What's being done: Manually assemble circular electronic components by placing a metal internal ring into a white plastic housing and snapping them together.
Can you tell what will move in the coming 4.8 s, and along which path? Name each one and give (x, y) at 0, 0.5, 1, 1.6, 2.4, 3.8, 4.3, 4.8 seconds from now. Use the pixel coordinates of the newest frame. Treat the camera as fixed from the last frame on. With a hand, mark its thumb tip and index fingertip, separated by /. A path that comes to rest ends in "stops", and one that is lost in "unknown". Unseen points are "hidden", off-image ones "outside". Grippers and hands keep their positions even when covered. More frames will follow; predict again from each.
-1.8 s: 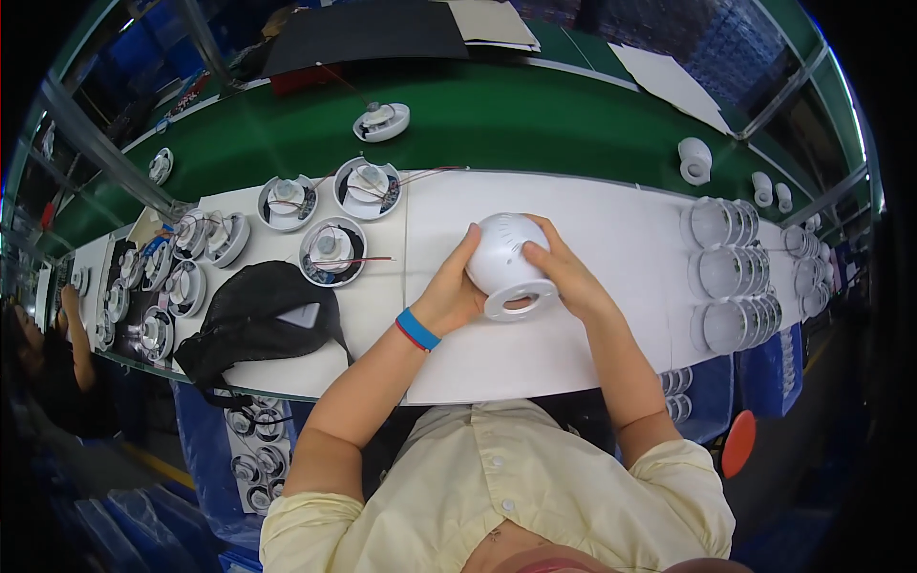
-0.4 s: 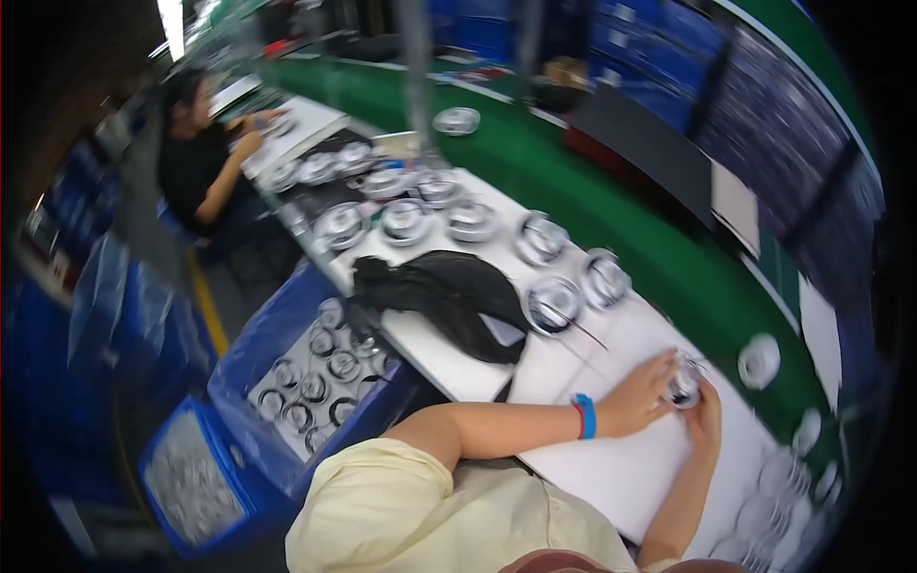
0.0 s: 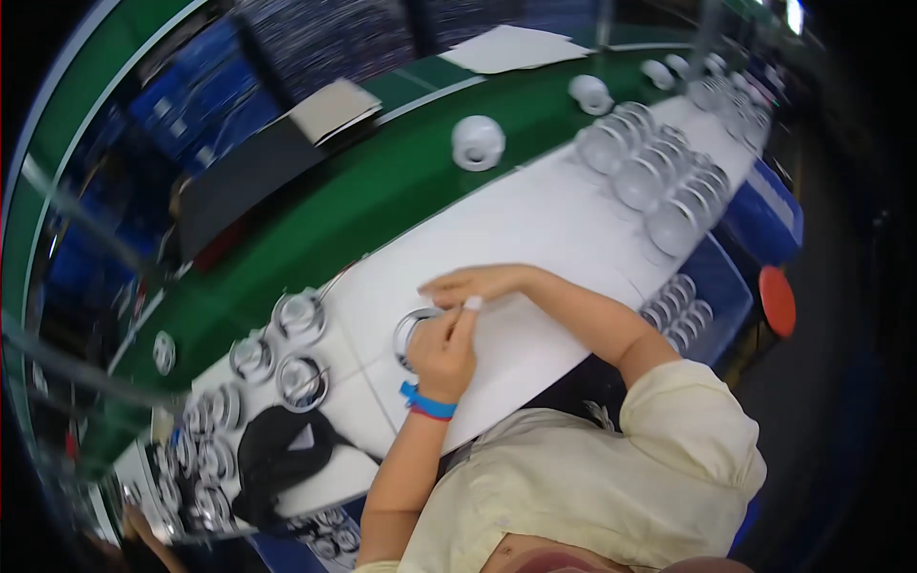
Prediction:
round speaker base with wires: (417, 337) (417, 337) hidden hidden hidden (394, 301) (396, 286) (374, 290)
white dome housing with ring stand: (636, 183) (605, 209) (539, 239) (488, 334) (488, 335) (445, 301) (421, 277) (410, 285)
left hand: (462, 323)/(468, 295) (451, 314)/(449, 298) (453, 311)/(447, 317) (459, 314)/(452, 314) (458, 314)/(455, 314) (428, 311)/(389, 281) (427, 305)/(387, 285) (418, 316)/(376, 290)
right hand: (444, 295)/(430, 282) (619, 187)/(607, 168) (561, 251)/(544, 197) (515, 328)/(470, 287) (505, 324)/(467, 292) (448, 308)/(463, 241) (430, 289)/(436, 226) (412, 321)/(422, 243)

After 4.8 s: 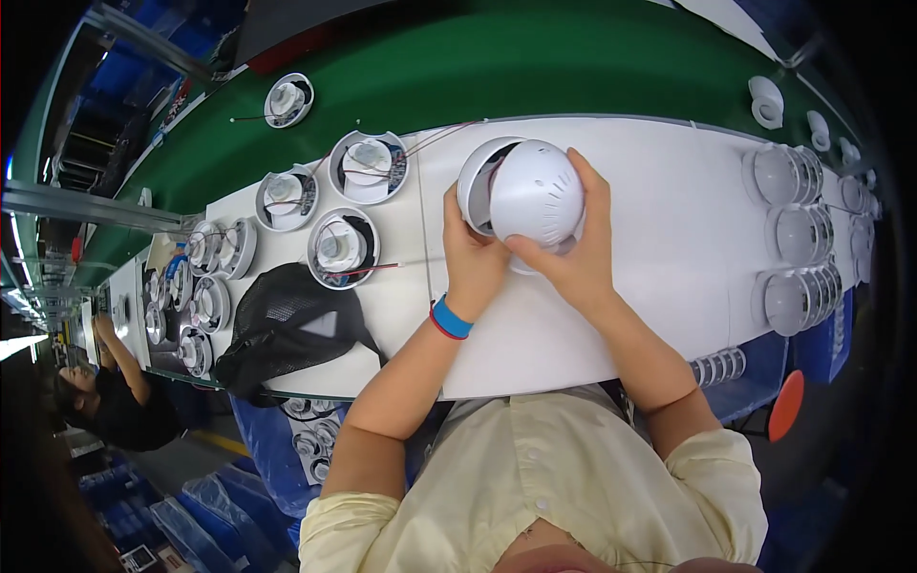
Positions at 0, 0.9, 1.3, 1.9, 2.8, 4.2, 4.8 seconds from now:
round speaker base with wires: (489, 183) (492, 208) (512, 209) hidden hidden hidden hidden
white dome housing with ring stand: (537, 198) (502, 212) (526, 245) (567, 71) (759, 124) stops
round speaker base with wires: (288, 100) (288, 100) (288, 100) (288, 100) (392, 71) (539, 263) (539, 263)
white dome housing with ring stand: (782, 302) (782, 302) (782, 302) (782, 302) hidden (780, 295) (706, 265)
left hand: (517, 227)/(479, 173) (459, 182)/(502, 167) (475, 184)/(517, 182) (542, 209)/(542, 196) (551, 192)/(551, 186) (593, 263)/(609, 258) (594, 268)/(596, 274)
right hand: (514, 239)/(574, 152) (539, 187)/(527, 151) (536, 181)/(526, 163) (598, 37)/(618, 42) (460, 43)/(453, 42) (802, 289)/(810, 273) (711, 280)/(732, 228)

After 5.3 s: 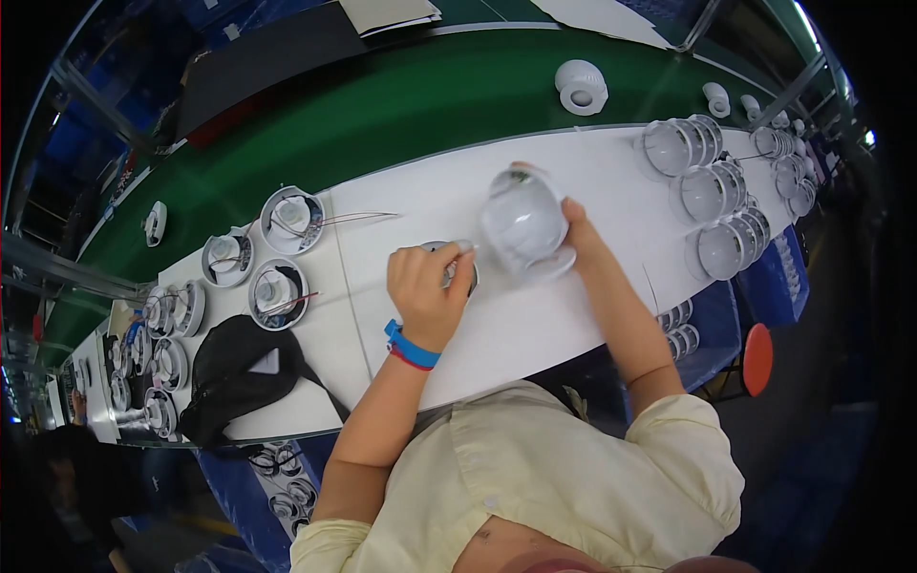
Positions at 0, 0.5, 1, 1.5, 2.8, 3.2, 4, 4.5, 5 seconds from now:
round speaker base with wires: (449, 266) (449, 266) hidden hidden (459, 275) (437, 247) (422, 261) hidden hidden
white dome housing with ring stand: (524, 222) (501, 278) (507, 284) (507, 289) (528, 268) (474, 257) (438, 259) (467, 148) (519, 84)
left hand: (468, 253)/(465, 252) (467, 251)/(458, 249) (469, 252)/(461, 249) (468, 258)/(468, 260) (449, 304)/(438, 247) (454, 278)/(414, 232) (380, 242)/(432, 226) (435, 227)/(434, 216) (460, 225)/(442, 200)
right hand: (569, 201)/(520, 173) (519, 295)/(484, 221) (533, 290)/(485, 224) (526, 295)/(481, 228) (517, 300)/(529, 220) (460, 292)/(505, 220) (437, 277)/(457, 211) (470, 132)/(475, 116) (401, 66)/(415, 51)

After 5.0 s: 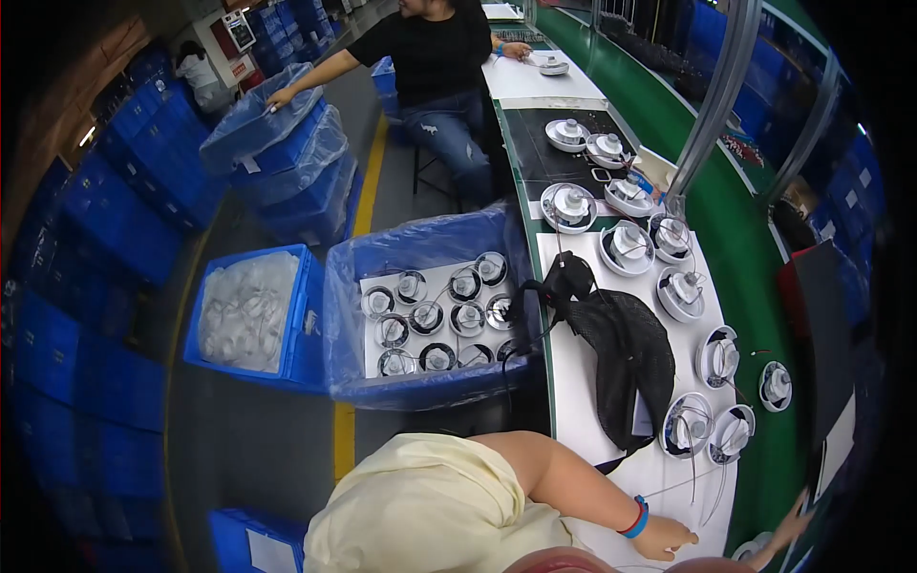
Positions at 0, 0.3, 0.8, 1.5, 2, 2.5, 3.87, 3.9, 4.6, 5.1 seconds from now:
round speaker base with wires: (775, 385) (785, 406) (768, 491) (656, 570) (656, 570) (656, 570) (656, 570) (656, 570) (642, 553) (664, 554)
left hand: (670, 557)/(693, 544) (677, 565)/(689, 562) (668, 564)/(690, 551) outside outside outside outside outside (628, 556)/(660, 546) (634, 569)/(676, 548)
right hand: (796, 492)/(802, 496) (803, 417)/(793, 417) (766, 517)/(765, 507) outside unknown

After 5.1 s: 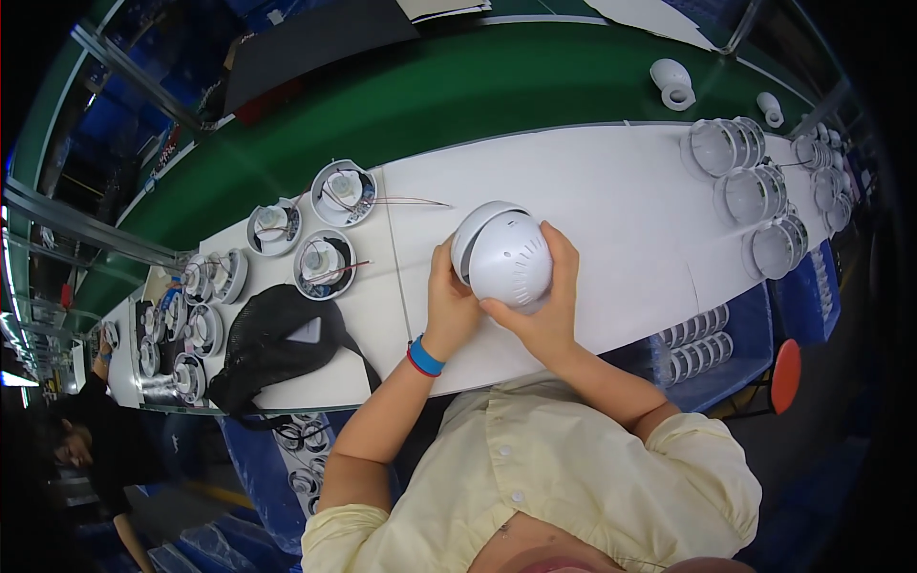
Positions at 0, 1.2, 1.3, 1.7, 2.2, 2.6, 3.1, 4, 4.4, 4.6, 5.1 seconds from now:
round speaker base with wires: (484, 238) (479, 239) (478, 240) (486, 198) hidden hidden hidden hidden hidden hidden hidden
white dome housing with ring stand: (512, 261) (474, 248) (472, 250) (459, 209) (455, 96) (630, 83) stops
round speaker base with wires: (344, 193) (344, 193) (344, 193) (344, 193) (344, 193) (345, 191) (458, 244) (450, 233) stops
white dome housing with ring stand: (741, 198) (741, 198) (741, 198) (741, 198) (741, 198) (741, 198) (741, 198) (642, 216) (575, 218) (542, 269) (535, 278)
left hand: (498, 278)/(468, 231) (429, 205)/(484, 202) (426, 209)/(484, 204) (454, 202)/(472, 198) (487, 222)/(487, 221) (468, 218)/(466, 213) (546, 348)/(548, 331) (503, 242)/(499, 231) (499, 238)/(489, 240) (505, 240)/(497, 240) (504, 247)/(499, 246)
right hand: (490, 299)/(552, 226) (490, 255)/(504, 196) (494, 250)/(505, 190) (504, 163)/(501, 143) (469, 71)/(496, 42) (381, 173)/(374, 170) (499, 226)/(490, 207) (655, 246)/(662, 182) (613, 205)/(570, 176) (574, 261)/(523, 212) (557, 274)/(513, 221)

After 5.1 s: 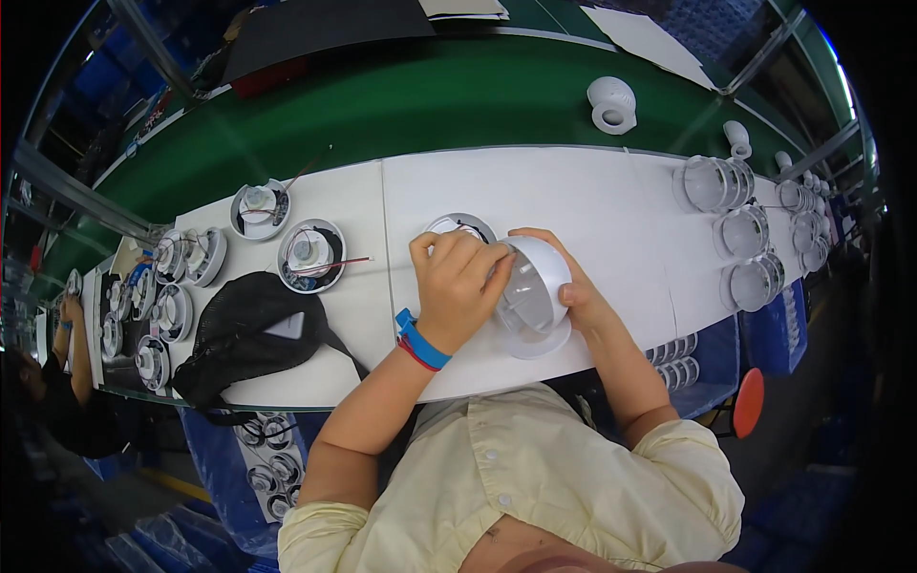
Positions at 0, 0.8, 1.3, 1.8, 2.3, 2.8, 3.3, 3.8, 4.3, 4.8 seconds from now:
round speaker base with wires: (460, 238) (464, 253) (486, 246) (494, 226) (466, 248) (458, 236) hidden hidden hidden hidden
white dome housing with ring stand: (534, 292) (563, 268) (545, 264) (520, 231) (481, 247) (480, 232) (518, 98) (555, 101) stops
round speaker base with wires: (259, 211) (259, 211) (259, 211) (259, 211) (259, 211) (259, 211) (259, 211) (271, 206) (382, 160) (458, 242)
left hand: (507, 259)/(504, 257) (443, 268)/(444, 227) (471, 276)/(464, 225) (509, 271)/(487, 205) (429, 214)/(478, 205) (417, 201)/(465, 204) (489, 222)/(483, 204) (496, 233)/(498, 221) (488, 239)/(487, 232) (531, 314)/(519, 305)
right hand: (562, 291)/(515, 233) (560, 279)/(563, 220) (525, 299)/(566, 230) (499, 263)/(559, 202) (475, 272)/(516, 205) (485, 224)/(480, 192) (493, 70)/(525, 66) (277, 176)/(268, 175) (414, 155)/(407, 160) (590, 175)/(586, 165)

